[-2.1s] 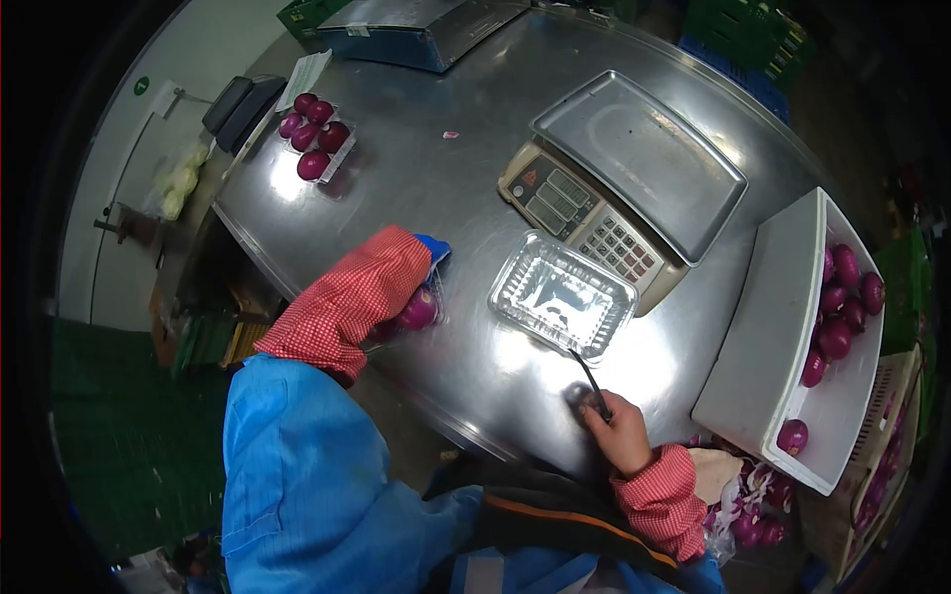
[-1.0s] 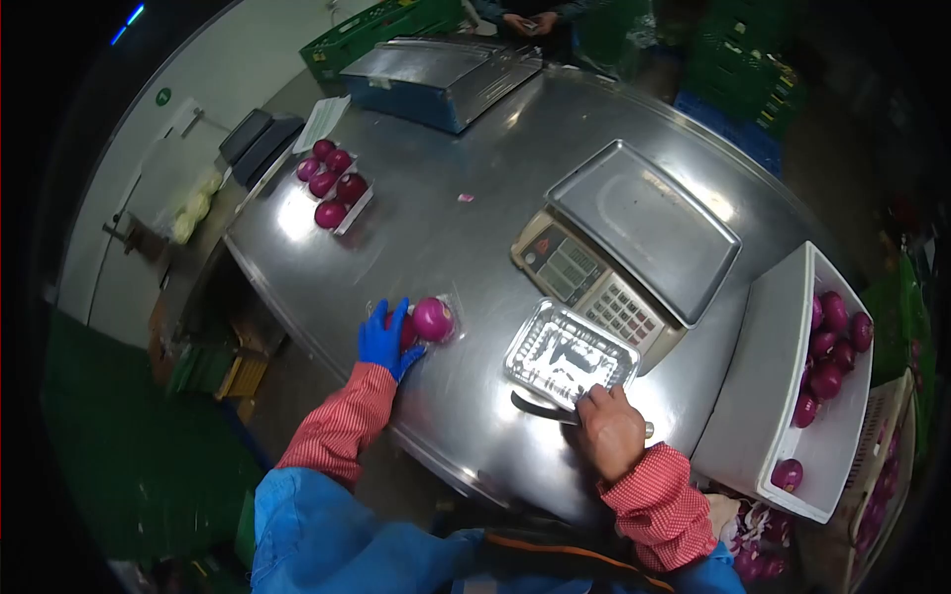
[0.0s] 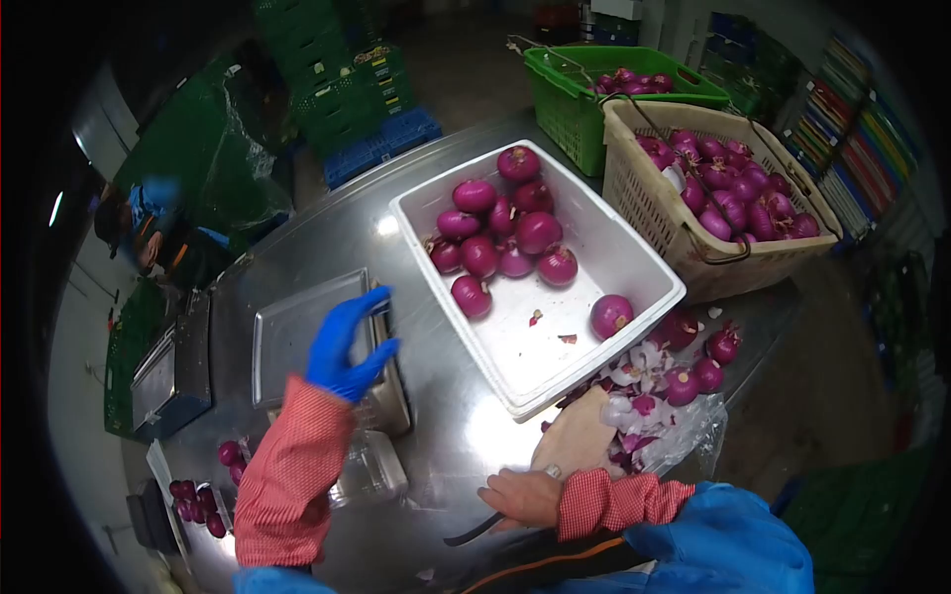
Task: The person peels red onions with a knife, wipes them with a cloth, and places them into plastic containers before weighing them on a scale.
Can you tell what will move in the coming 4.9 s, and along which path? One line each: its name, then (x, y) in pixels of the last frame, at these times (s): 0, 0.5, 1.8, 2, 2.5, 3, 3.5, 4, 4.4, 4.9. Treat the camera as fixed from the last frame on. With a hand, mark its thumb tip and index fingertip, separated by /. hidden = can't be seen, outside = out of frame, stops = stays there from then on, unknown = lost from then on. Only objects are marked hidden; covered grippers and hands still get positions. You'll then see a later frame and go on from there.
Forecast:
curved knife: (487, 524) (589, 463) (621, 434) (654, 395) (637, 398) (633, 424) (630, 469) (597, 471) (587, 473) (617, 441)
beige cloth: (576, 435) (576, 435) (576, 435) (576, 435) (576, 435) (576, 435) (576, 435) (578, 448) (613, 405) (585, 444)
red onion: (538, 232) (544, 227) (600, 452) (597, 448) (585, 421) (600, 446) (585, 436) (521, 477) (560, 466) (568, 467)
left hand: (387, 347)/(381, 291) (532, 254)/(556, 217) (617, 480)/(601, 415) (611, 472)/(599, 406) (610, 450)/(567, 379) (619, 462)/(585, 408) (611, 461)/(572, 402) (488, 473)/(517, 452) (549, 447)/(580, 431) (537, 440)/(561, 430)
right hand: (497, 514)/(493, 499) (587, 451)/(590, 436) (645, 412)/(635, 399) (657, 398)/(656, 373) (628, 414)/(615, 422) (647, 416)/(645, 399) (622, 484)/(625, 470) (592, 487)/(597, 454) (589, 466)/(599, 438) (598, 436)/(602, 426)

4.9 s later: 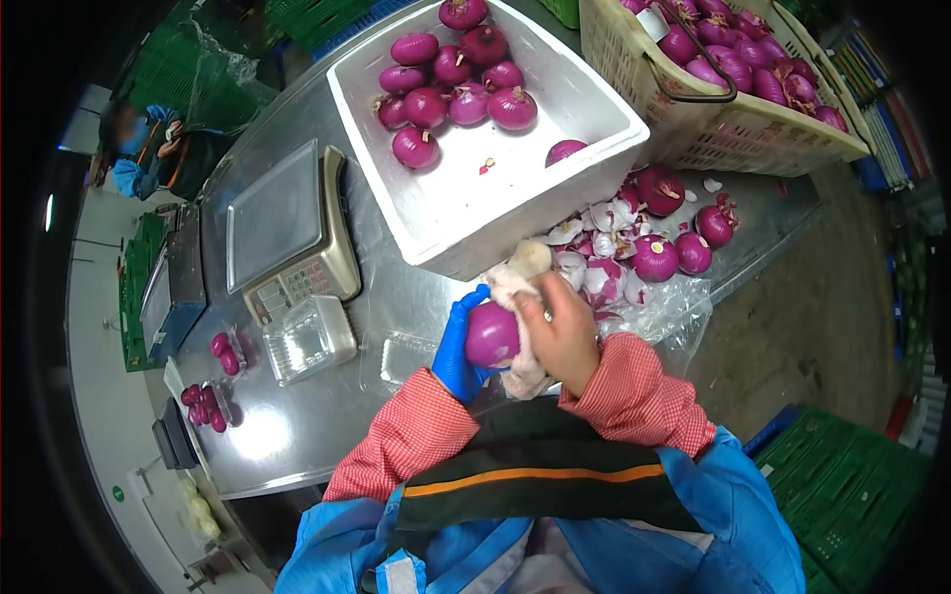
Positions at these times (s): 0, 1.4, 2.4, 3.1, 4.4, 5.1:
curved knife: (544, 309) (550, 321) (577, 306) (587, 264) (564, 312) (609, 270)
beige cloth: (520, 309) (520, 325) (528, 350) stops
red onion: (492, 334) (393, 358) hidden hidden (385, 368) (385, 368)
red onion: (566, 154) (566, 154) (573, 161) (499, 213) (525, 304) (516, 316)
left hand: (449, 297)/(488, 289) (408, 360)/(375, 336) (571, 186)/(581, 142) (426, 186)/(514, 185) (535, 328)/(503, 254) (506, 325)/(508, 273)
right hand: (517, 299)/(528, 288) (538, 331)/(540, 322) (569, 317)/(569, 306) (599, 264)/(594, 226) (594, 305)/(585, 283) (582, 293)/(579, 276)

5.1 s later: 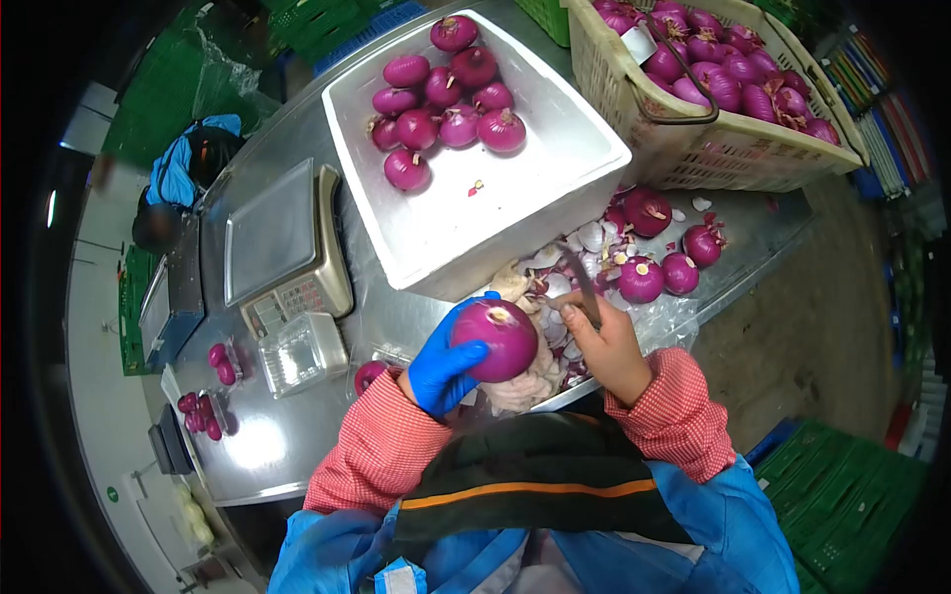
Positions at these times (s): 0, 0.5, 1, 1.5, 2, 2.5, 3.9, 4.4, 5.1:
curved knife: (587, 294) (529, 390) (532, 310) (496, 350) (562, 303) (541, 304) (450, 378) (495, 338) (405, 371)
beige cloth: (528, 379) (517, 334) (512, 300) (507, 308) (508, 327) stops
red onion: (493, 340) (459, 364) (505, 379) (494, 369) (488, 353) (497, 366) (477, 386) (457, 386) (392, 404)
left hand: (483, 349)/(489, 298) (490, 389)/(451, 328) (528, 419)/(504, 329) (520, 388)/(491, 318) (509, 385)/(468, 311) (450, 337)/(493, 339) (485, 360)/(501, 347) (481, 403)/(449, 349) (351, 399)/(337, 385)
right hand: (560, 318)/(558, 300) (499, 397)/(499, 374) (522, 326)/(505, 335) (489, 353)/(511, 334) (538, 321)/(532, 323) (524, 312)/(512, 322) (468, 368)/(478, 356) (474, 366)/(494, 343) (400, 425)/(399, 370)

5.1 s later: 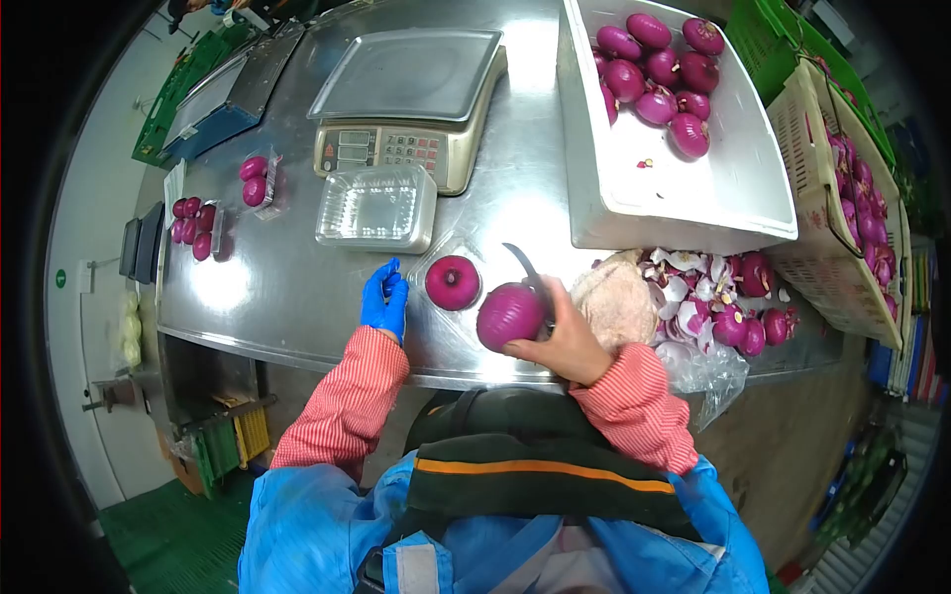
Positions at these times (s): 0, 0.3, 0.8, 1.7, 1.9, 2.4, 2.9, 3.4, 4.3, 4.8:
curved knife: (539, 290) (503, 318) (489, 316) (455, 285) (411, 269) (357, 253) (352, 257) (515, 293) (753, 240) (711, 293)
clear plastic tray: (473, 294) (474, 292) (415, 326) (274, 204) (272, 173) (267, 162) stops
clear plastic tray: (374, 206) (374, 206) (374, 206) (374, 206) (374, 206) (370, 211) (375, 212) (509, 258) (549, 276) (549, 276)
red onion: (452, 282) (451, 275) (387, 312) (254, 206) (253, 179) stops
red onion: (510, 318) (482, 309) (433, 337) (281, 194) (278, 163) (270, 150) stops
red onion: (648, 31) (648, 31) (648, 31) (648, 31) (648, 31) (648, 31) (648, 31) (648, 31) (725, 95) (705, 288)
left hand: (407, 284)/(397, 262) (423, 269)/(425, 261) (364, 306)/(364, 306) (281, 223)/(261, 207) (281, 190)/(259, 178) (281, 176)/(264, 161) (344, 96)/(344, 72) (643, 51)/(644, 16) (729, 95)/(716, 70) (713, 303)/(711, 248)
right hand: (505, 345)/(525, 285) (502, 329)/(507, 290) (480, 331)/(490, 314) (450, 302)/(456, 295) (412, 272)/(404, 258) (379, 245)/(381, 242) (393, 244)/(395, 240) (529, 319)/(536, 315) (745, 249)/(742, 234) (740, 289)/(747, 256)

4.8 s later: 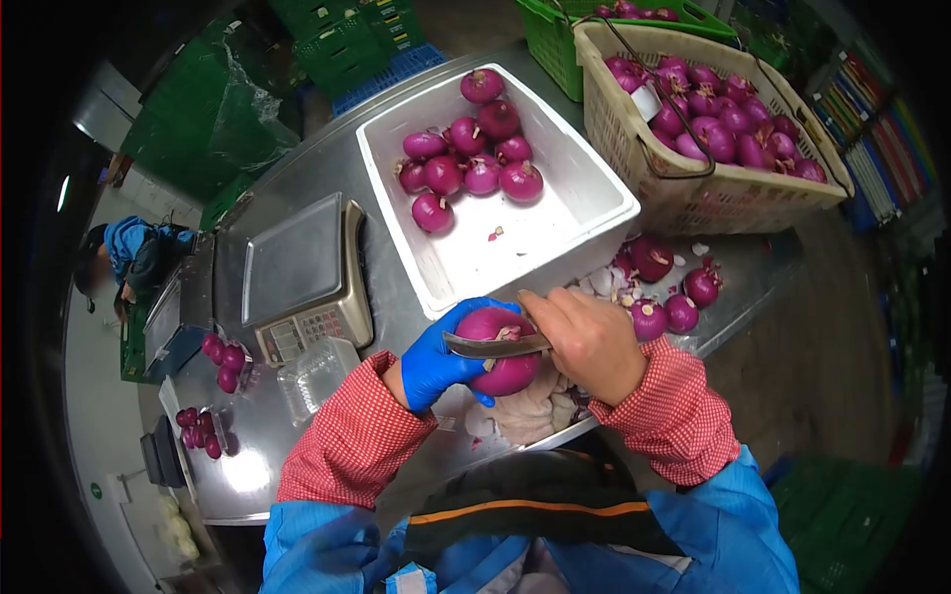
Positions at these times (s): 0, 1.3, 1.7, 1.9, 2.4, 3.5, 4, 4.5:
curved knife: (517, 346) (586, 337) (567, 334) (548, 335) (419, 386) (574, 327) (593, 276) (581, 332)
red onion: (496, 350) (512, 364) (531, 357) (516, 362) (413, 397) (423, 385) stops
red onion: (423, 144) (423, 144) (423, 144) (423, 144) (423, 144) (427, 134) (500, 222) (543, 333)
left hand: (497, 363)/(506, 306) (524, 399)/(505, 322) (520, 380)/(504, 330) (489, 398)/(491, 387) (397, 414)/(400, 406) (436, 148)/(432, 121) (492, 236)/(502, 193) (551, 358)/(544, 289)
right hand: (551, 322)/(536, 293) (594, 339)/(598, 311) (557, 343)/(525, 341) (536, 359)/(505, 352) (417, 407)/(419, 374) (554, 337)/(552, 333) (583, 279)/(578, 256) (604, 325)/(595, 295)

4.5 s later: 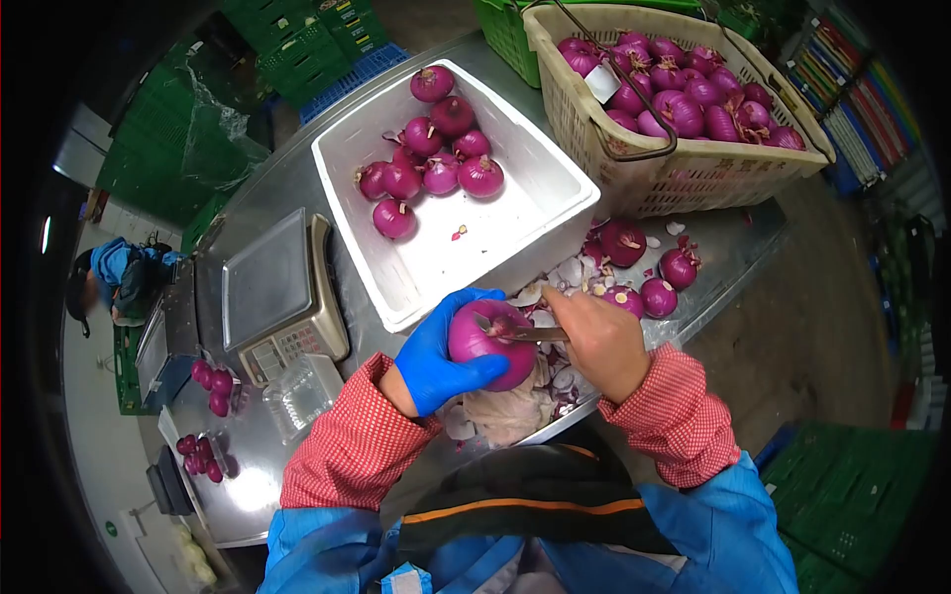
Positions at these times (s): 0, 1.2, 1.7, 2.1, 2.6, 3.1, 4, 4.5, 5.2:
curved knife: (541, 334) (566, 313) (567, 304) (542, 354) (565, 330) (599, 312) hidden hidden (546, 318)
red onion: (492, 343) (487, 325) (518, 328) (508, 335) (514, 359) (564, 343) (634, 269) stops
red onion: (431, 83) (431, 83) (431, 83) (431, 83) (431, 83) (431, 83) (435, 81) (432, 125) (493, 326)
left hand: (504, 368)/(495, 294) (506, 335)/(477, 279) (530, 371)/(499, 275) (514, 369)/(497, 295) (510, 386)/(510, 320) (574, 384)/(559, 299) (451, 93)/(419, 68) (400, 106)/(433, 112) (471, 322)/(488, 284)
right hand: (565, 325)/(551, 294) (534, 343)/(546, 307) (566, 314)/(544, 351) (566, 356)/(563, 332) (582, 330)/(573, 305) (573, 352)/(566, 315) (632, 286)/(637, 261) (603, 270)/(602, 249) (573, 316)/(561, 276)

